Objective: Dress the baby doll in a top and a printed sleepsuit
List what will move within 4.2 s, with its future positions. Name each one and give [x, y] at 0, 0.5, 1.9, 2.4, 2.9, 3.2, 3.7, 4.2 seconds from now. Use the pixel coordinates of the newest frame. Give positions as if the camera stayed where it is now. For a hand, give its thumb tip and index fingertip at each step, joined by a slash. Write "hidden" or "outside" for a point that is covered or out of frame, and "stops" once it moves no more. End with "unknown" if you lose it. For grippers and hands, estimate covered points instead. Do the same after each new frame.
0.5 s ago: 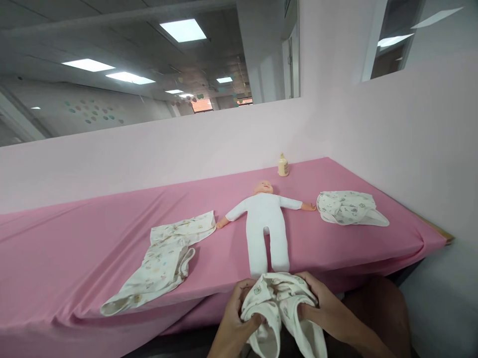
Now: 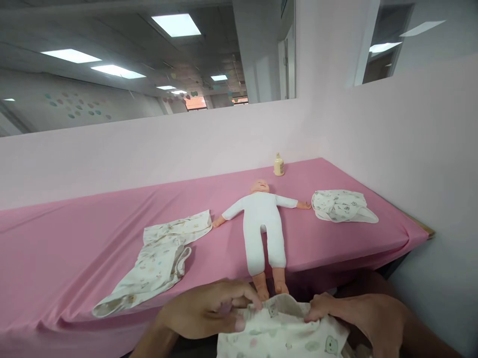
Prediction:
baby pants with green print: [282, 333] [268, 340] [250, 321] [279, 259] [327, 308] [333, 277] [342, 264] [318, 302]
left hand: [247, 329]/[261, 315] [247, 309]/[264, 311] [247, 257]/[227, 270] [231, 218]/[204, 234] [306, 202]/[293, 221] [331, 210]/[340, 215] [290, 224]/[315, 224] [320, 279]/[304, 247]
right hand: outside/[330, 294] outside/[303, 337] unknown

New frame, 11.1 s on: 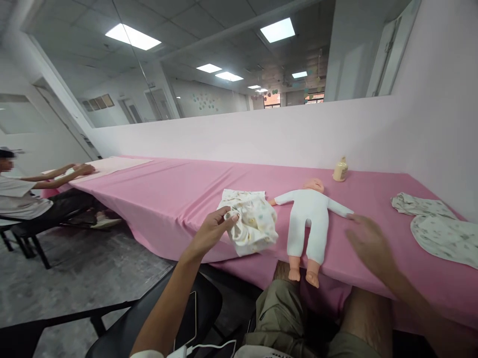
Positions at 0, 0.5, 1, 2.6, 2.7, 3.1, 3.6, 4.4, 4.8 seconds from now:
baby pants with yellow print: [252, 225] [293, 295] [272, 289] hidden [209, 208] stops
white printed long-sleeved baby top: [243, 196] [243, 196] [243, 196] [237, 198] [237, 195] [257, 179] [292, 231] [311, 237] [304, 232]
left hand: [239, 218]/[239, 221] [285, 280]/[289, 250] [263, 260]/[266, 255] unknown
right hand: [348, 227]/[347, 218] [294, 259]/[288, 255] [280, 252]/[278, 253] [251, 198]/[250, 199] [253, 186]/[253, 187] [254, 156]/[255, 162] [277, 174]/[273, 154] [344, 163]/[323, 154] [358, 167]/[347, 177]

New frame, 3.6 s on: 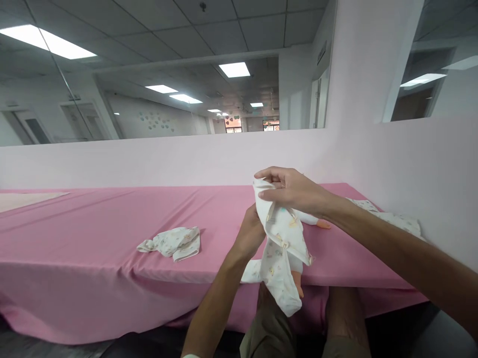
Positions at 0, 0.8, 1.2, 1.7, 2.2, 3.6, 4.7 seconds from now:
white printed long-sleeved baby top: [279, 244] [295, 245] [290, 242] [281, 230] [300, 244] [279, 320] [257, 279]
left hand: [285, 213]/[285, 207] [296, 223]/[293, 210] [287, 213]/[287, 213] [250, 184]/[252, 184] [304, 236]/[291, 253] [257, 283]/[252, 293] [194, 216]/[198, 217]
right hand: [261, 196]/[253, 179] [308, 182]/[293, 176] [317, 184]/[312, 192] [339, 162]/[331, 164] [290, 176]/[287, 162] [303, 291]/[299, 297] [292, 217]/[290, 222]

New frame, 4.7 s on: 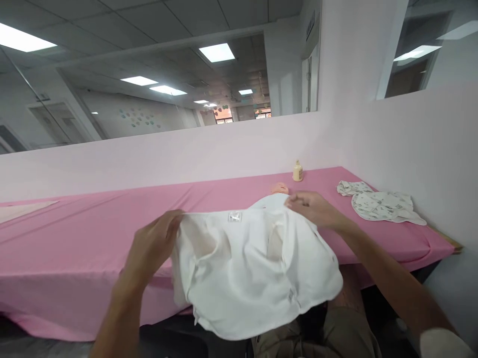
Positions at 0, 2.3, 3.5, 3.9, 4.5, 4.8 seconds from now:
baby doll with white body: [276, 201] hidden hidden [292, 207] [290, 212] [292, 207]
white printed long-sleeved baby top: [254, 268] [243, 241] [271, 222] [262, 227] stops
left hand: [185, 212]/[190, 213] [292, 224]/[291, 224] [259, 203]/[257, 202] [253, 214]/[250, 214] [247, 205]/[245, 210] [249, 198]/[249, 202]

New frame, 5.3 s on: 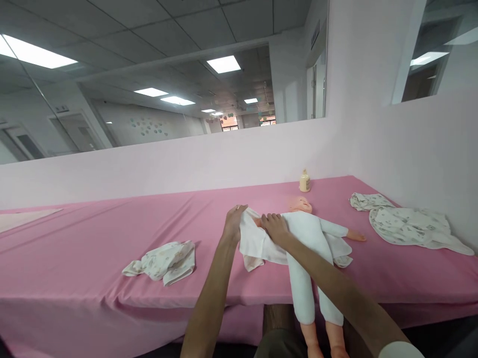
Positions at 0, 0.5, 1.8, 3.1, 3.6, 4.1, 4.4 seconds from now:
baby doll with white body: [305, 231] [307, 225] [296, 221] [292, 226] [290, 227] stops
white printed long-sleeved baby top: [260, 244] [273, 245] [329, 243] hidden [332, 241] [337, 239] [338, 240]
left hand: [250, 205]/[243, 212] [279, 217]/[274, 215] [326, 229]/[328, 220] [335, 221]/[338, 215] [337, 215]/[329, 219] [339, 224]/[330, 226] [335, 226]/[329, 224]
right hand: [268, 227]/[263, 218] [271, 213]/[274, 210] [348, 252]/[347, 254] unknown

